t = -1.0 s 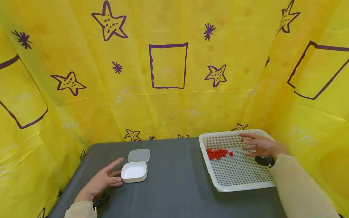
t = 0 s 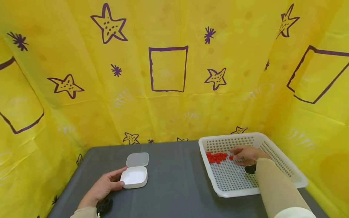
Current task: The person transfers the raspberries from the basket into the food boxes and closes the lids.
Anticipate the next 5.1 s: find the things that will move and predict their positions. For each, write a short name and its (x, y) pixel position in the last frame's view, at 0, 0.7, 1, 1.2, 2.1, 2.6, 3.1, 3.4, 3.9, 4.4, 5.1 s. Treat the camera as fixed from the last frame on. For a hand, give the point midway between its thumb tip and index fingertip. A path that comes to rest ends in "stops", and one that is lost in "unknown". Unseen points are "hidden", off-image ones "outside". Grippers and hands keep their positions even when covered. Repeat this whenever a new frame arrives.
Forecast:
red raspberry: (231, 158) (231, 158) (231, 158) (231, 158) (230, 158) (231, 156) (224, 132) (202, 116) (148, 142) (138, 167) (131, 172)
right hand: (231, 157) (230, 157) (230, 157) (230, 157) (229, 160) (231, 157) (223, 132) (201, 117) (146, 145) (134, 169) (127, 175)

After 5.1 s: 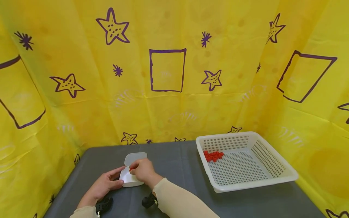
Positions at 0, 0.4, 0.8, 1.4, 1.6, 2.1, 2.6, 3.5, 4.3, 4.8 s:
red raspberry: hidden hidden hidden hidden hidden hidden hidden hidden (226, 153) (228, 137)
right hand: (126, 172) (126, 173) (126, 173) (141, 135) (169, 119) (222, 127) (226, 144) (219, 156) (226, 157) (227, 137)

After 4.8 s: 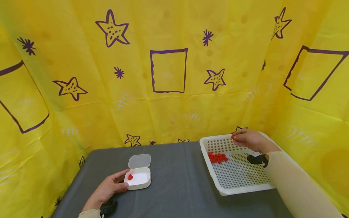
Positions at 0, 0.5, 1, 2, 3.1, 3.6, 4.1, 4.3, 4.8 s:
red raspberry: (233, 137) (199, 129) (151, 145) (138, 175) (130, 183) stops
right hand: (232, 138) (197, 129) (149, 148) (134, 176) (131, 179) (129, 172) (145, 138) (170, 123) (226, 125)

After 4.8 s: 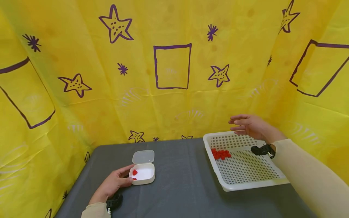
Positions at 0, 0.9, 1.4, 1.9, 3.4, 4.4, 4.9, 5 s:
red raspberry: hidden hidden hidden (228, 155) (228, 154) (221, 127) (175, 134) (170, 136)
right hand: (231, 122) (232, 147) (227, 153) (225, 155) (228, 156) (219, 126) (173, 135) (167, 138)

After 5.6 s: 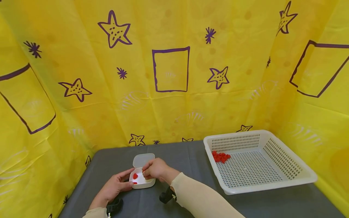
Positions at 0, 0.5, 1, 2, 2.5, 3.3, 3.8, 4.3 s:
red raspberry: (143, 173) (143, 174) (142, 175) (141, 183) stops
right hand: (139, 174) (138, 177) (138, 177) (138, 172) (170, 125) (226, 136) (223, 150) (223, 155)

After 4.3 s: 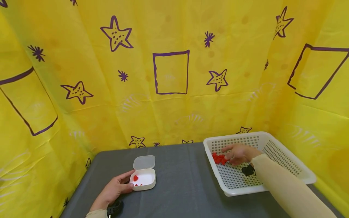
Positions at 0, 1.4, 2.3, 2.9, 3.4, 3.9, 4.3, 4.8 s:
red raspberry: hidden (228, 156) (223, 136) (188, 132) (160, 148) (148, 167) (147, 176) (145, 177)
right hand: (223, 157) (227, 158) (220, 135) (185, 131) (156, 147) (144, 166) (142, 174) (141, 176)

